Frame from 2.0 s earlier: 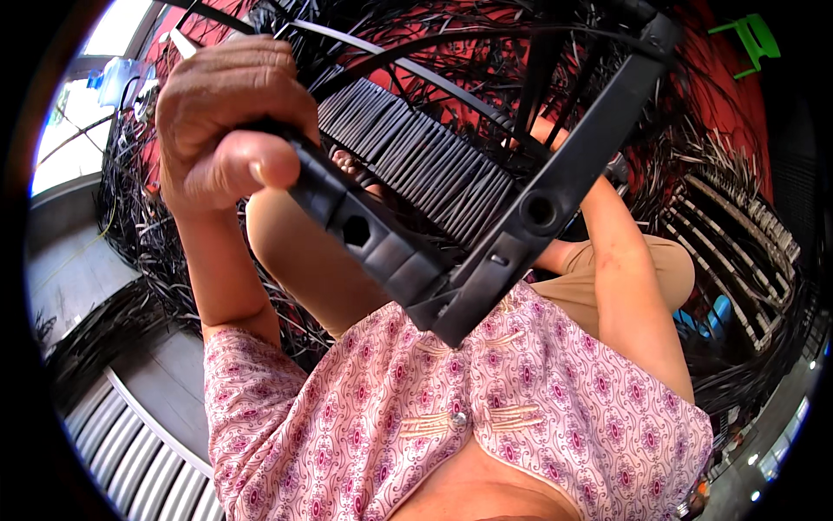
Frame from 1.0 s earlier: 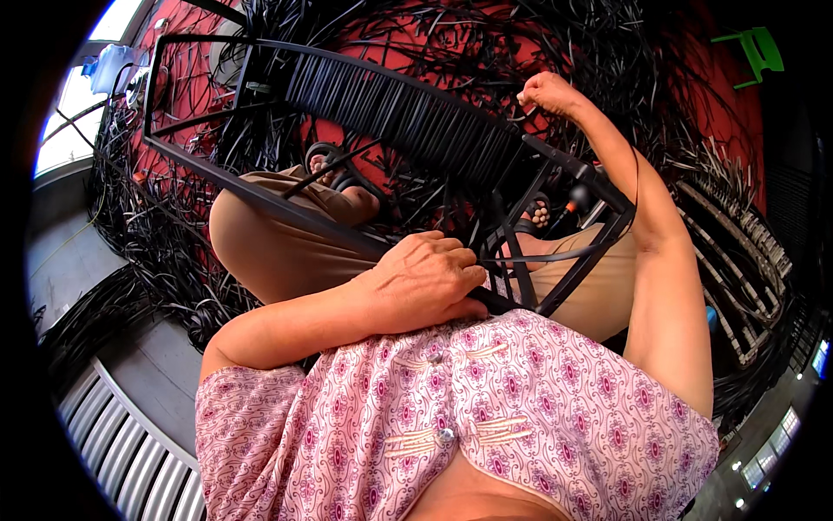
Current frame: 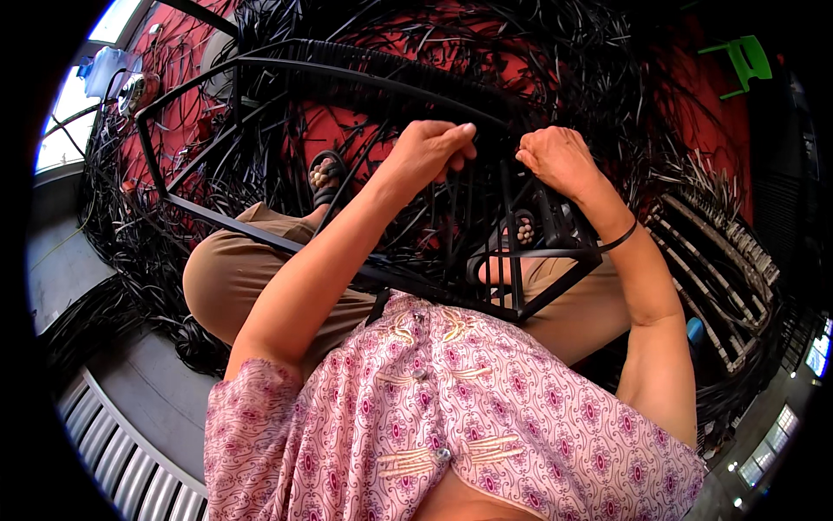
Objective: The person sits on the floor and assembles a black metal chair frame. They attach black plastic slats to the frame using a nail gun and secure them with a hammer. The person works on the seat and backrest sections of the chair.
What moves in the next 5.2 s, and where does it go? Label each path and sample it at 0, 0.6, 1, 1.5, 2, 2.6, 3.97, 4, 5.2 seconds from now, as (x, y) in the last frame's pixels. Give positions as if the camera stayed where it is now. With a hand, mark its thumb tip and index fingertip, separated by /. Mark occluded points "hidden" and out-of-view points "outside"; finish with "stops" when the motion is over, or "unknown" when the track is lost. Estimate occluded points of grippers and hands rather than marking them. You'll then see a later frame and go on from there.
black plastic strap: (620, 240) (617, 287) (604, 281) (486, 144) (483, 151) (495, 138) (503, 128) (504, 128) (505, 135)
left hand: (477, 133)/(473, 162) (508, 135)/(514, 142) (514, 131)/(519, 139) (506, 129)/(512, 137) (506, 134)/(512, 142) (497, 139)/(500, 148) (504, 148)/(506, 157) (505, 149)/(508, 158) (506, 157)/(504, 170)
right hand: (523, 153)/(536, 155) (574, 172)/(569, 152) (651, 250)/(648, 255) (537, 121)/(527, 112) (514, 123)/(504, 115) (503, 136)/(504, 121) (496, 96)/(500, 95) (496, 96)/(500, 95) (502, 88)/(500, 93)

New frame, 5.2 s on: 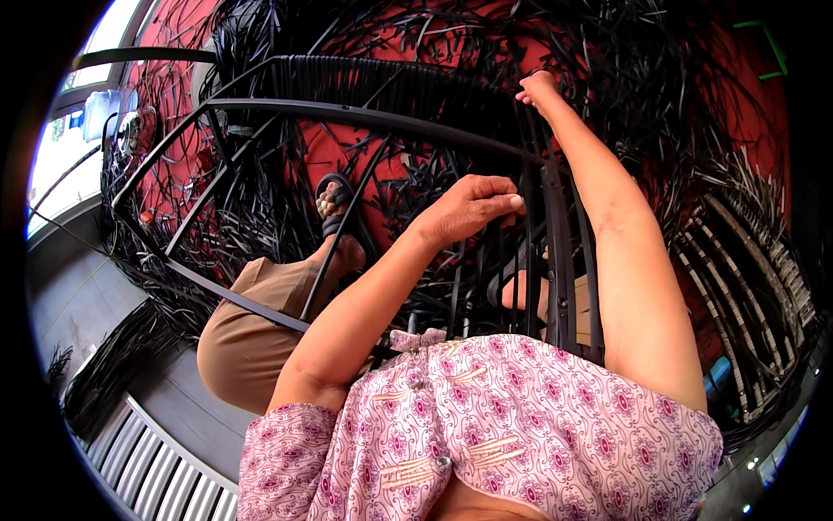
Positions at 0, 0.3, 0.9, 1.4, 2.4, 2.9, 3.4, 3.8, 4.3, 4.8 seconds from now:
black plastic strap: (525, 150) (517, 147) (514, 147) (512, 146) (504, 130) (492, 138) (497, 129) (516, 175) (518, 159) (494, 151)
left hand: (520, 201)/(518, 215) (517, 189)/(518, 205) (520, 202)/(521, 219) (522, 200)/(522, 215) (498, 185)/(496, 198) (497, 140)/(501, 145) (488, 126)/(476, 126) (517, 158)/(523, 175) (505, 165)/(511, 176) (497, 152)/(493, 164)
right hand: (519, 82)/(518, 88) (528, 75)/(523, 73) (509, 70)/(505, 66) (501, 71)/(498, 67) (502, 63)/(498, 58) (497, 131)/(518, 136) (513, 118)/(523, 128) (523, 197)/(520, 193) (546, 124)/(532, 119) (513, 145)/(519, 140)

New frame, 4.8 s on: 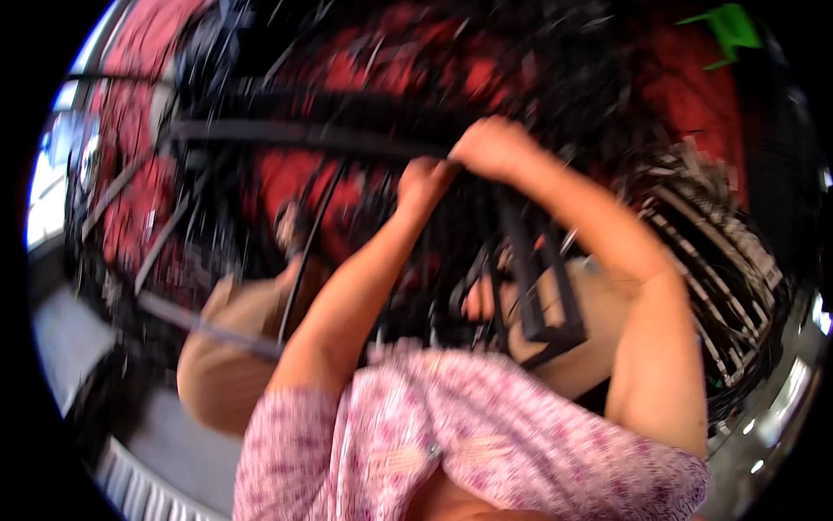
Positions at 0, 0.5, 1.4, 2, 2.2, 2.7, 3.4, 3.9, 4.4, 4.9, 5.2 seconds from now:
black plastic strap: (449, 163) (440, 152) (467, 157) (463, 162) (458, 157) (449, 152) (447, 153) (451, 161) (445, 170) (450, 175) (434, 174)
left hand: (452, 163)/(448, 175) (439, 149)/(438, 159) (463, 145)/(474, 166) (459, 169)/(459, 179) (457, 167)/(457, 173) (448, 157)/(447, 158) (441, 154)/(445, 179) (452, 141)/(456, 166) (455, 150)/(456, 158) (448, 156)/(453, 164) (434, 159)/(440, 165)
right hand: (467, 156)/(472, 150) (451, 156)/(473, 154) (470, 159)/(485, 160) (494, 141)/(477, 127) (472, 134)/(461, 124) (453, 149)/(471, 150) (452, 152)/(463, 145) (454, 167)/(462, 168) (455, 174)/(461, 173) (620, 151)/(611, 141) (596, 210)/(596, 203)

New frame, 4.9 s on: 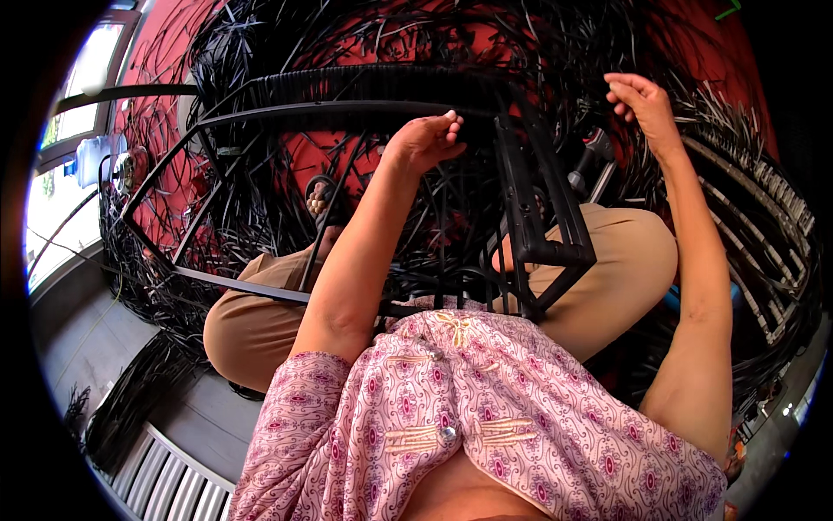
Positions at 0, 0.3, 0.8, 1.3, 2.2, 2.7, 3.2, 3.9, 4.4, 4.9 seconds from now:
black plastic strap: (456, 130) (440, 130) (431, 138) (452, 127) (457, 131) (456, 131) (456, 132) (456, 132) (451, 134) (434, 117)
grey pneumatic nail gun: (592, 159) (592, 159) (587, 156) (626, 161) (496, 57) (494, 58) (490, 58) (497, 58) (596, 99) (583, 151)
left hand: (451, 113)/(457, 119) (438, 117)/(445, 122) (431, 121)/(438, 126) (446, 118)/(451, 124) (455, 122)/(461, 129) (455, 122)/(461, 127) (455, 122)/(461, 129) (455, 121)/(461, 128) (449, 119)/(455, 127) (436, 106)/(438, 114)
right hand: (614, 85)/(605, 79) (614, 161)/(614, 155) (564, 164)/(584, 169) (618, 165)/(623, 163) (533, 68)/(534, 61) (530, 71)/(534, 66) (527, 71)/(533, 70) (535, 71)/(531, 73) (597, 119)/(604, 95) (559, 181)/(567, 170)

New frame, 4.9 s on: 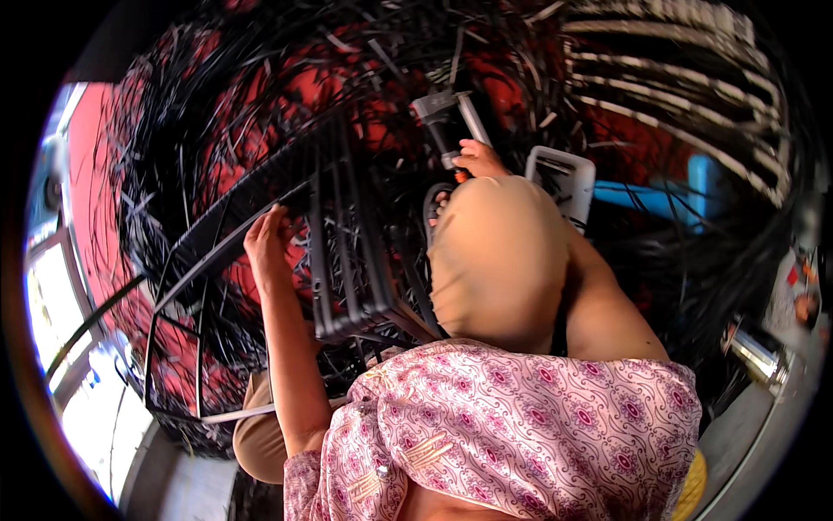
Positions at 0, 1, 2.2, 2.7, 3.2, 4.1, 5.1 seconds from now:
black plastic strap: (282, 215) hidden hidden (281, 187) (284, 181) hidden hidden
pink-handled cutters: hidden hidden (166, 213) (313, 157) (311, 176) (446, 98) hidden
left hand: (277, 207)/(284, 209) (276, 186)/(272, 184) (126, 202)/(175, 137) (277, 195)/(269, 184) (274, 178)/(274, 174) (234, 180)/(223, 171) unknown
right hand: (455, 163)/(461, 144) (539, 215)/(543, 214) (160, 291)/(136, 227) (331, 181)/(319, 138) (311, 202)/(326, 159) (430, 77)/(438, 94) (442, 331)/(439, 307)

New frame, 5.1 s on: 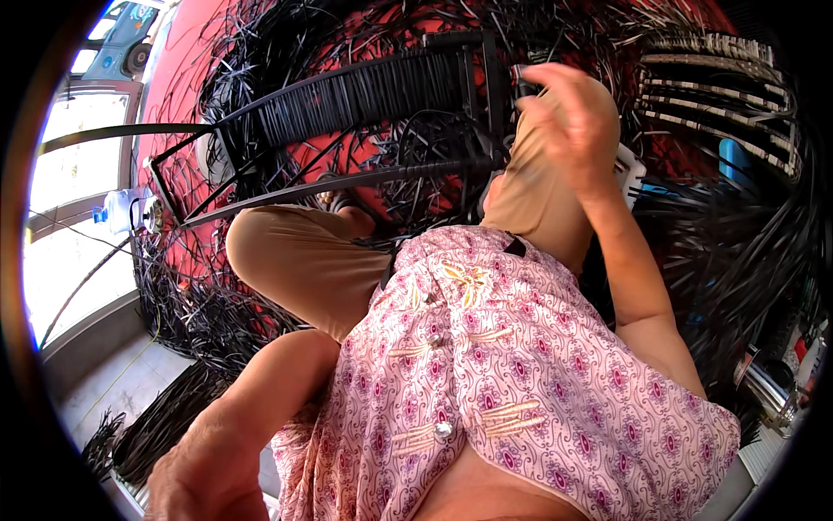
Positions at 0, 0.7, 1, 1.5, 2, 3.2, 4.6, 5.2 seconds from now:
black metal chair frame: (351, 124) (334, 104) (330, 113) (325, 112) (325, 115) (321, 120) stops
right hand: (535, 97)/(540, 71) (446, 36)/(431, 31) (446, 5)/(439, 0) outside/(399, 10) (422, 88)/(414, 102) (397, 44)/(405, 48) (388, 29)/(397, 32) outside

